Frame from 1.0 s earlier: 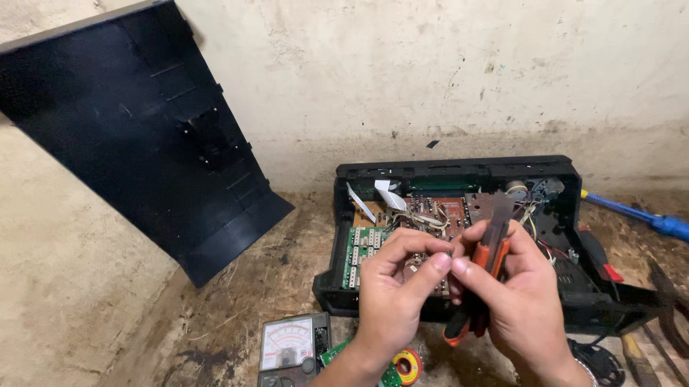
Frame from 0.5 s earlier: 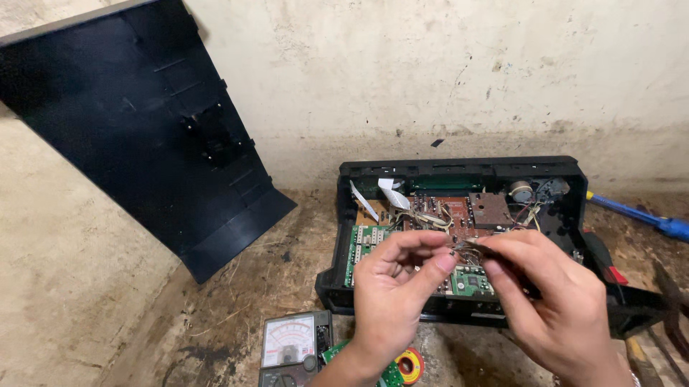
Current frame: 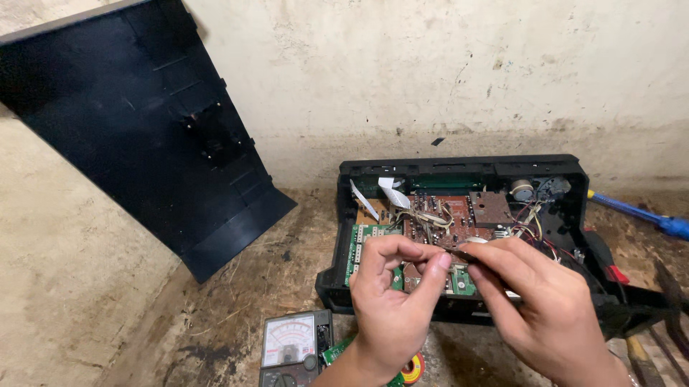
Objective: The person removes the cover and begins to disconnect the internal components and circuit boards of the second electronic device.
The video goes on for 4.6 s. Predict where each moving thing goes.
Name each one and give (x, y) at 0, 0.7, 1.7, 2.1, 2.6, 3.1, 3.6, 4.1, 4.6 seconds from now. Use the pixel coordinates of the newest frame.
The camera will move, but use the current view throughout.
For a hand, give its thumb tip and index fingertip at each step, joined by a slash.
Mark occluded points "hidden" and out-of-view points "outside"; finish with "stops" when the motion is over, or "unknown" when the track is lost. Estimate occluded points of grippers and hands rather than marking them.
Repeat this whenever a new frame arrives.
orange and black utility knife: (501, 275) (505, 279) (501, 285) (500, 284) (498, 280) (503, 285) (501, 283) (498, 282) (522, 263)
small electronic component: (451, 254) (455, 257) (457, 259) (460, 259) (466, 263) (461, 261) (463, 259) (464, 258) (454, 254)
left hand: (444, 256)/(420, 255) (446, 261)/(416, 266) (447, 259)/(421, 269) (450, 261)/(424, 271) (459, 267)/(429, 277) (452, 266)/(423, 275) (454, 263)/(425, 272) (454, 261)/(426, 273) (447, 255)/(421, 254)
right hand: (474, 273)/(464, 250) (478, 275)/(466, 248) (473, 276)/(465, 248) (476, 274)/(471, 245) (473, 268)/(467, 242) (475, 276)/(470, 248) (476, 273)/(473, 246) (476, 266)/(473, 242) (496, 249)/(494, 230)

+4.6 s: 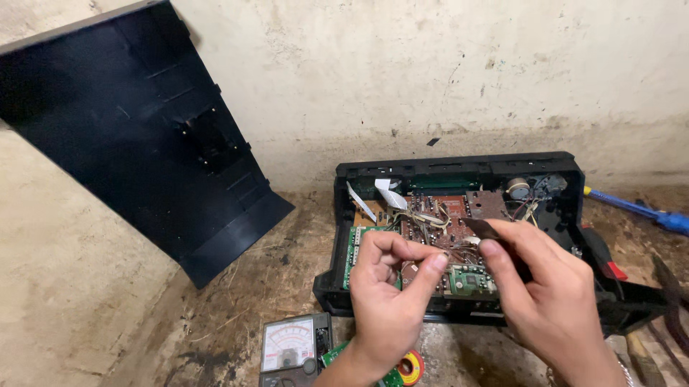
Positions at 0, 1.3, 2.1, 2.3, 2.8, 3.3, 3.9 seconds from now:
orange and black utility knife: (517, 261) (547, 251) (518, 309) (519, 352) (513, 370) stops
small electronic component: (446, 255) (444, 255) (423, 251) (421, 258) (424, 253) (416, 252) (401, 257)
dark rusty long-nose pliers: (671, 295) (671, 295) (671, 295) (671, 295) outside (679, 243) (479, 293)
left hand: (439, 256)/(413, 255) (447, 263)/(433, 243) (421, 255)/(410, 235) (418, 257)/(406, 239) (423, 255)/(418, 245) (414, 256)/(396, 233) (398, 262)/(385, 245)
right hand: (488, 248)/(486, 229) (517, 229)/(518, 213) (448, 293)/(442, 278) (462, 342)/(468, 334) (682, 317)/outside (630, 265)/(631, 248) (494, 307)/(487, 264)

